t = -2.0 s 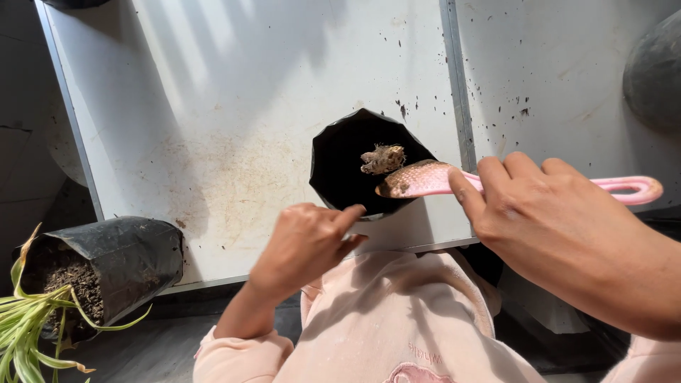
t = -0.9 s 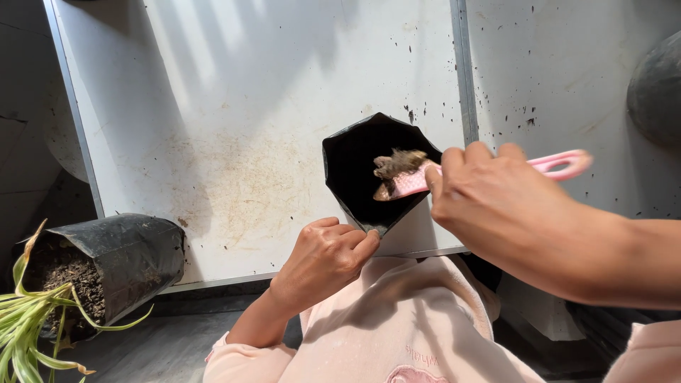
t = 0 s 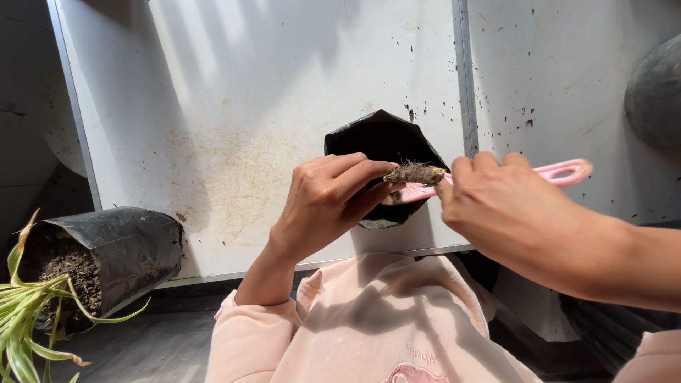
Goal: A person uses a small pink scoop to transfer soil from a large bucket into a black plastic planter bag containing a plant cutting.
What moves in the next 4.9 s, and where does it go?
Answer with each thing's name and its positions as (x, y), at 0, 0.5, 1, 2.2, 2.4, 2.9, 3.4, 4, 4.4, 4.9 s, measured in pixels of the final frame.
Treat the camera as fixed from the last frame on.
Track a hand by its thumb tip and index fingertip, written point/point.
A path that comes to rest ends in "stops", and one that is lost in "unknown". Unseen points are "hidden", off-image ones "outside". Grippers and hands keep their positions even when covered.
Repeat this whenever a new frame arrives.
pink plastic scoop: (479, 183) (502, 184) (550, 130) (505, 123) (512, 114) (511, 100) (553, 96) (520, 95) (512, 93) (518, 130)
black plastic planter bag: (384, 167) (386, 168) (412, 115) stops
woody plant cutting: (414, 173) (414, 160) (414, 160) (460, 126) (460, 128) (466, 125) (462, 112) stops
left hand: (390, 181)/(388, 170) (332, 143)/(327, 104) (407, 45)/(426, 9) (444, 120)/(438, 111) (443, 119)/(437, 110) (442, 120)/(441, 109) (443, 111)/(443, 98) (446, 107)/(433, 113) (448, 109)/(438, 110) (449, 109)/(440, 111)
right hand: (481, 192)/(474, 200) (502, 194)/(484, 193) (547, 145)/(522, 136) (511, 134)/(510, 153) (500, 128)/(503, 145) (493, 124)/(501, 127) (602, 100)/(556, 95) (485, 109)/(515, 110) (456, 107)/(501, 102) (522, 156)/(510, 171)

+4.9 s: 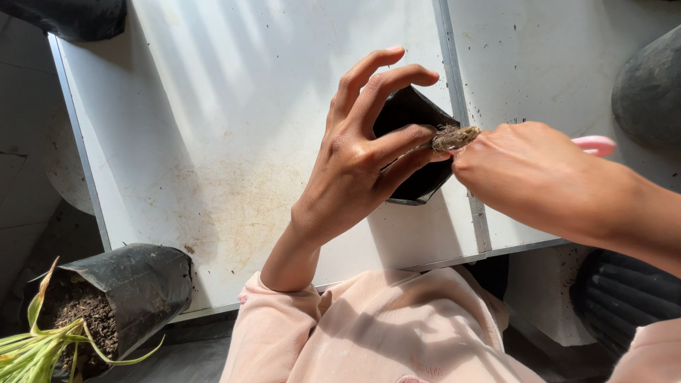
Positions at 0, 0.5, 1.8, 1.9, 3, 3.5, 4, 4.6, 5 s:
pink plastic scoop: (511, 147) (537, 132) (489, 123) (483, 133) (534, 152) outside outside outside outside
black plastic planter bag: (409, 145) (409, 145) (403, 148) (403, 148) (370, 139) stops
woody plant cutting: (453, 138) (431, 145) stops
left hand: (443, 142)/(434, 142) (391, 128)/(397, 68) (359, 92)/(370, 112) (359, 93)/(369, 111) (372, 91)/(379, 77) (319, 96)/(281, 54) (653, 300)/(671, 269) outside outside
right hand: (517, 171)/(507, 186) (566, 149)/(545, 157) (480, 139)/(478, 149) (515, 148)/(488, 151) (593, 194)/(522, 135) unknown

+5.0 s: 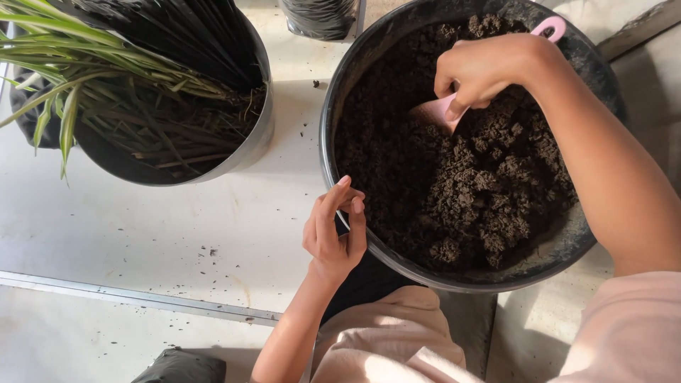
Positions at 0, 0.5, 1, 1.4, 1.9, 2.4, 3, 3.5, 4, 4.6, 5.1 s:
pink plastic scoop: (479, 85) (488, 82) (486, 89) (484, 87) (476, 96) (275, 214) (137, 373) (144, 372) (146, 379) (142, 365) (171, 362)
left hand: (353, 200)/(346, 183) (355, 198)/(348, 181) (355, 199)/(351, 181) (359, 202)/(351, 179) outside outside outside outside outside outside outside
right hand: (453, 118)/(480, 106) (460, 116)/(485, 107) (463, 112)/(472, 119) (465, 114)/(480, 116) (460, 114)/(474, 121) (279, 233)/(297, 226) (152, 371)/outside (152, 378)/outside outside (148, 379)/outside (170, 375)/(179, 380)

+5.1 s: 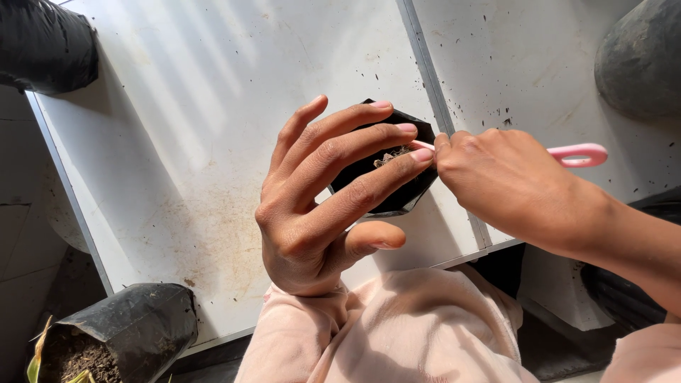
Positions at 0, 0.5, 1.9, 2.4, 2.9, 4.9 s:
pink plastic scoop: (495, 154) (495, 153) outside outside outside outside
left hand: (389, 238)/(423, 156) (394, 236)/(421, 158) (657, 301)/(680, 269) outside outside (375, 335)/(382, 282)
right hand: (477, 160)/(460, 168) (468, 151)/(459, 155) outside outside outside outside

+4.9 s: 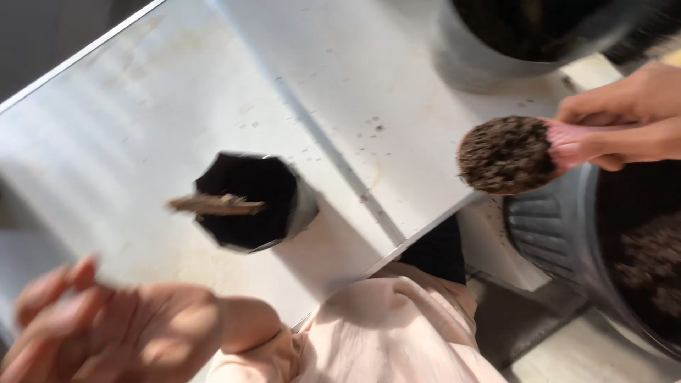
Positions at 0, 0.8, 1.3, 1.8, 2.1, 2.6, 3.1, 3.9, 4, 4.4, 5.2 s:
pink plastic scoop: (601, 140) (330, 121) (340, 135) (320, 146) (328, 149) (327, 162) (332, 119) (330, 134) (319, 133) (319, 130) (339, 150)
left hand: (131, 370)/(89, 325) (138, 247)/(180, 203) (140, 250)/(184, 201) (148, 254)/(176, 203) (148, 255)/(172, 204) (152, 253)/(168, 203) (150, 251)/(178, 204) (159, 247)/(184, 201) (160, 247)/(185, 201) (166, 247)/(186, 204) (165, 244)/(189, 199)
right hand: (553, 147)/(567, 166) (314, 147)/(303, 157) (342, 145)/(332, 144) (313, 179)/(312, 187) (318, 181)/(319, 186) (318, 192)/(317, 203) (329, 145)/(328, 156) (301, 165)/(313, 179) (295, 165)/(303, 177) (294, 158)/(291, 160) (306, 171)/(319, 181)

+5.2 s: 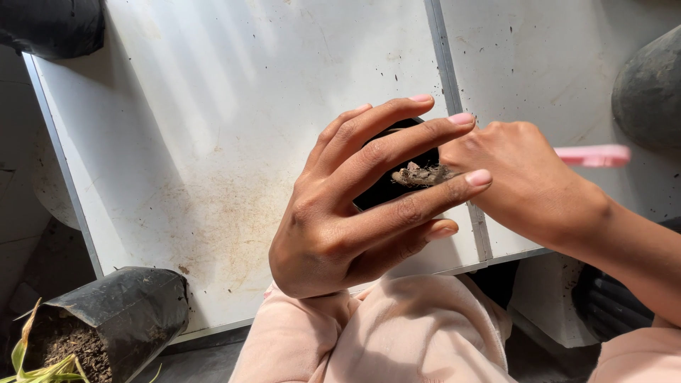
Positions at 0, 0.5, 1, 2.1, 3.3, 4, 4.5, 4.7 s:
pink plastic scoop: (516, 155) (549, 145) (485, 195) (512, 115) (498, 92) (548, 159) (520, 153) (515, 158)
left hand: (447, 221)/(479, 176) (424, 204)/(461, 155) (431, 206)/(473, 161) (430, 217)/(471, 174) (415, 208)/(452, 169) (408, 202)/(449, 175) (413, 205)/(454, 181) (416, 214)/(452, 170)
right hand: (463, 160)/(469, 176) (537, 165)/(520, 169) (433, 220)/(424, 236) (478, 141)/(463, 146) (460, 124)/(469, 141) (534, 173)/(514, 178) (492, 172)/(483, 178) (492, 179)/(487, 188)

